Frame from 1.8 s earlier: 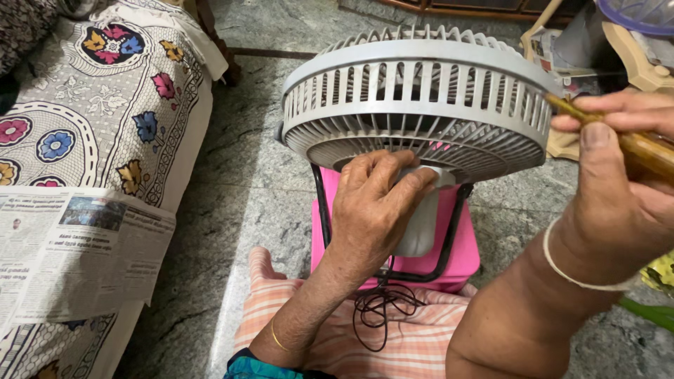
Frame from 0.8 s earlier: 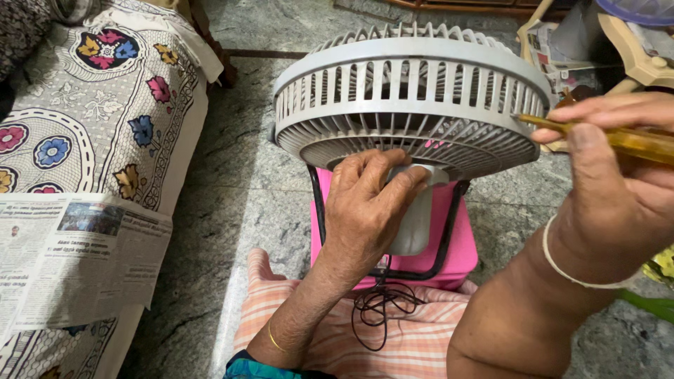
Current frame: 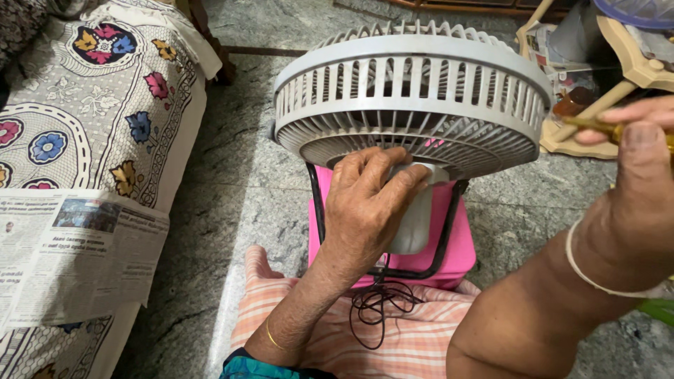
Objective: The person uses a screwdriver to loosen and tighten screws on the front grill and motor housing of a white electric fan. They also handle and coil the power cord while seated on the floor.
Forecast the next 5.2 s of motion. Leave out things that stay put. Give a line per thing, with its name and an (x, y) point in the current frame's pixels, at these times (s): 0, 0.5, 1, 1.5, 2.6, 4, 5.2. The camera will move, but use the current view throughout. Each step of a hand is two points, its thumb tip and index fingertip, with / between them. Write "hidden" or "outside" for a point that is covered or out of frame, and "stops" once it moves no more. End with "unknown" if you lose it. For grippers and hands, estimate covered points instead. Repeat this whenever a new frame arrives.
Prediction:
yellow-handled screwdriver: (627, 133) (622, 119) (628, 125) (625, 119) (602, 132) (540, 128) (538, 149)
right hand: (643, 122)/(624, 131) (617, 109)/(605, 117) (617, 131)/(604, 136) (624, 124)/(612, 121) (606, 127)/(599, 132) (516, 134)/(540, 130) (531, 139)/(540, 136)

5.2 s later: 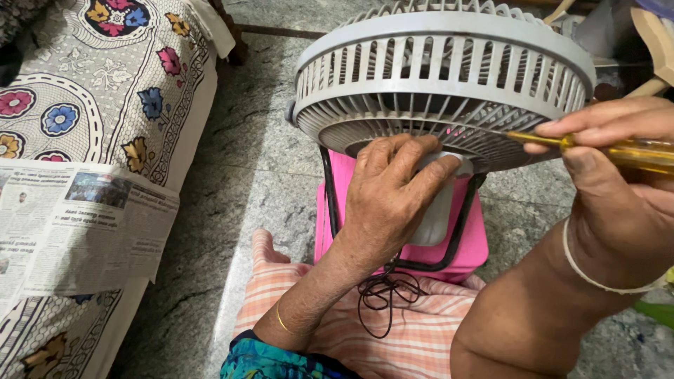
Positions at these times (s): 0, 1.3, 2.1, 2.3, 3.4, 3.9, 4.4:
yellow-handled screwdriver: (581, 146) (560, 178) (618, 156) (600, 163) (548, 165) (538, 164) (546, 186)
left hand: (443, 182)/(453, 158) (449, 170)/(446, 151) (427, 175)/(433, 156) (433, 177)/(433, 154) (432, 175)/(429, 152) (432, 175)/(429, 152) (442, 174)/(432, 144)
right hand: (574, 136)/(585, 133) (525, 181)/(537, 166) (597, 141)/(600, 144) (563, 154)/(573, 148) (517, 164)/(524, 154) (504, 168)/(517, 154) (511, 187)/(520, 169)

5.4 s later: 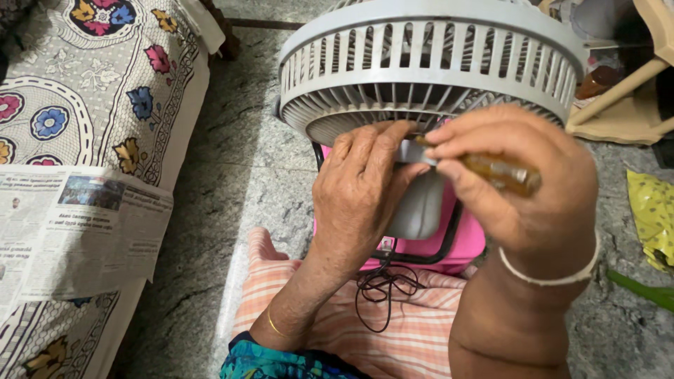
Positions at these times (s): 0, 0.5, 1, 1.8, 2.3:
yellow-handled screwdriver: (476, 163) (467, 182) (533, 145) (566, 143) (503, 153)
left hand: (421, 168)/(406, 124) (405, 165)/(408, 124) (416, 171)/(410, 117) stops
right hand: (449, 168)/(461, 153) (435, 179)/(443, 164) (495, 139)/(503, 128) (530, 141)/(539, 132) (483, 154)/(485, 144)

